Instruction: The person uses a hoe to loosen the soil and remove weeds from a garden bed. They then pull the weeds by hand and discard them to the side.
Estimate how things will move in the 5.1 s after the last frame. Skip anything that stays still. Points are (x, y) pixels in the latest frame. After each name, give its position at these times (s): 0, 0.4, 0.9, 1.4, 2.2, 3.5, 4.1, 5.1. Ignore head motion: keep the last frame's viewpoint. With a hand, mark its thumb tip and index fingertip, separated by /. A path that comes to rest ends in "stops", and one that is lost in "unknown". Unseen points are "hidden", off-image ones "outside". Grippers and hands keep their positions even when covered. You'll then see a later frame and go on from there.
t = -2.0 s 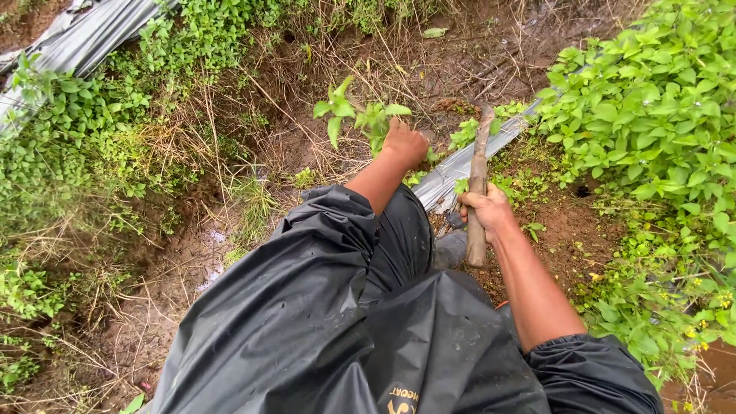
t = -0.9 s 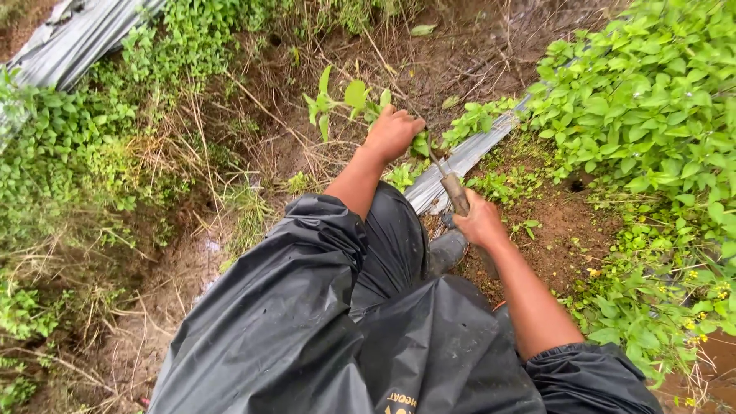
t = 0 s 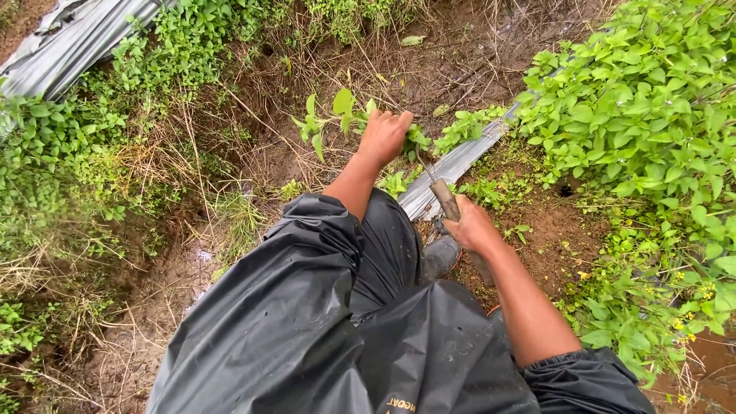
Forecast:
sickle with wooden handle: (439, 190) (437, 190) (433, 192) (429, 192) (427, 188) (436, 179) (459, 166) (453, 154)
tall broad-leaved weed: (357, 121) (354, 126) (345, 137) (341, 139) (335, 141) (323, 149) (332, 160) (323, 118)
left hand: (399, 130)/(405, 125) (391, 133)/(402, 123) (392, 138)/(393, 130) (392, 136)/(391, 129) (385, 134)/(383, 128) (359, 133)/(360, 130) (362, 142)/(352, 134) (353, 119)/(354, 115)
right hand: (444, 230)/(452, 218) (440, 230)/(448, 219) (434, 229)/(443, 219) (431, 230)/(438, 220) (428, 227)/(434, 214) (437, 215)/(445, 203) (451, 201)/(451, 193) (470, 195)/(460, 176)

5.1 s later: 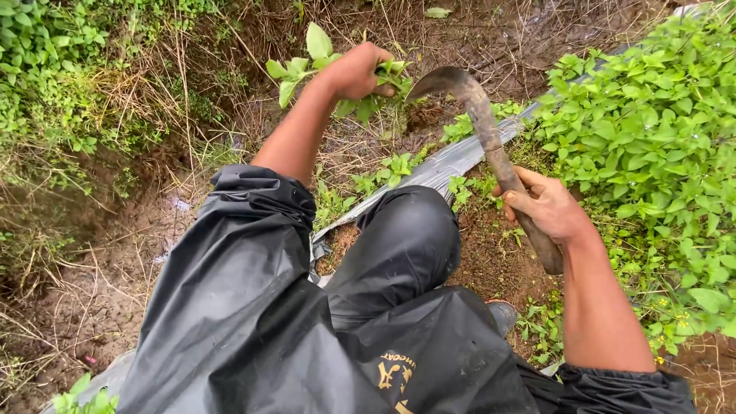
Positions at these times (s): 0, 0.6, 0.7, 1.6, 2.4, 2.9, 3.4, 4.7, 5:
sickle with wooden handle: (495, 152) (462, 161) (459, 164) (501, 158) (609, 230) (604, 275) (594, 297) (591, 312) (591, 313)
tall broad-leaved weed: (343, 80) (332, 76) (332, 78) (325, 94) (353, 147) stops
left hand: (392, 92)/(395, 87) (378, 97)/(387, 95) (373, 102)/(385, 99) (360, 108)/(370, 101) (380, 154)/(380, 144) (476, 192)/(478, 183) (454, 182)/(452, 176) (453, 180)/(448, 184) (450, 171)/(448, 175)
right hand: (505, 198)/(495, 176) (476, 197)/(475, 164) (474, 198)/(472, 166) (493, 194)/(502, 176) (581, 252)/(605, 245) (585, 298)/(606, 296) (574, 319)/(596, 317) (571, 335)/(589, 332) (571, 335)/(587, 335)

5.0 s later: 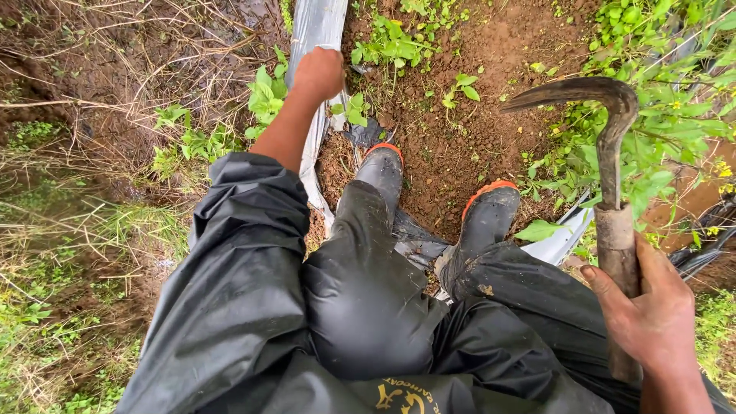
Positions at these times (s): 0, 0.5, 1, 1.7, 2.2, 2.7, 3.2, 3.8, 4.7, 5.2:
sickle with wooden handle: (612, 213) (610, 212) (607, 212) (611, 212) (614, 210) (621, 205) (620, 204) (566, 142) (462, 40) (454, 50)
small green seedling: (355, 110) (359, 116) (356, 95) (351, 57) hidden hidden hidden hidden hidden hidden
low leafy weed clump: (389, 44) (389, 44) (389, 44) (389, 44) (389, 44) (409, 40) (394, 39) (392, 43) (397, 51) (395, 49)
left hand: (328, 71)/(332, 77) (356, 81)/(350, 84) (343, 107)/(344, 104) (347, 73)/(349, 76) (394, 70)/(358, 17) (383, 32)/(389, 33) (363, 38)/(371, 32) (364, 38)/(368, 39) (373, 31)/(375, 44) (370, 31)/(373, 38)
right hand: (590, 271)/(614, 252) (585, 271)/(612, 243) (586, 273)/(613, 239) (585, 270)/(609, 250) (592, 271)/(616, 248) (597, 264)/(619, 251) (595, 262)/(618, 250) (556, 186)/(574, 179) (462, 78)/(462, 74) (457, 84)/(462, 78)

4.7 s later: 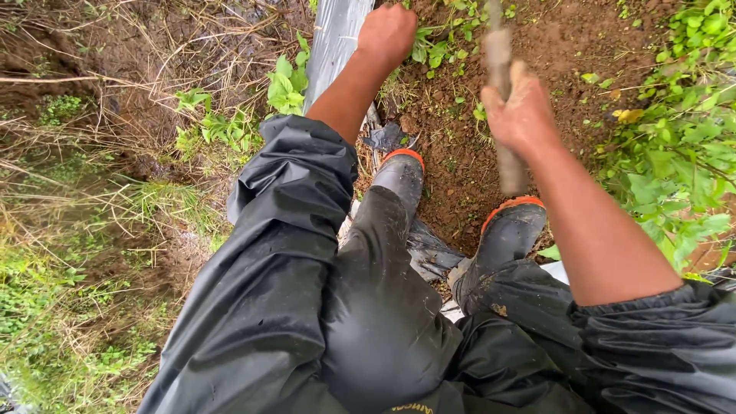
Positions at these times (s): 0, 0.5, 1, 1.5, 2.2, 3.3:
sickle with wooden handle: (497, 52) (487, 60) (572, 68) outside outside outside
low leafy weed clump: (425, 44) (423, 41) (397, 2) hidden hidden hidden
thin weed sprig: hidden hidden (414, 42) (414, 42) (404, 40) (412, 27)
left hand: (399, 22)/(401, 36) (396, 22)/(399, 29) (374, 17)/(366, 10) (400, 50)/(377, 17) (373, 39)/(375, 28) (398, 42)/(383, 35)
right hand: (492, 96)/(492, 90) (486, 100)/(493, 92) (556, 119)/(559, 114) (704, 344)/(720, 326) (704, 332)/(716, 307) (704, 336)/(722, 305)

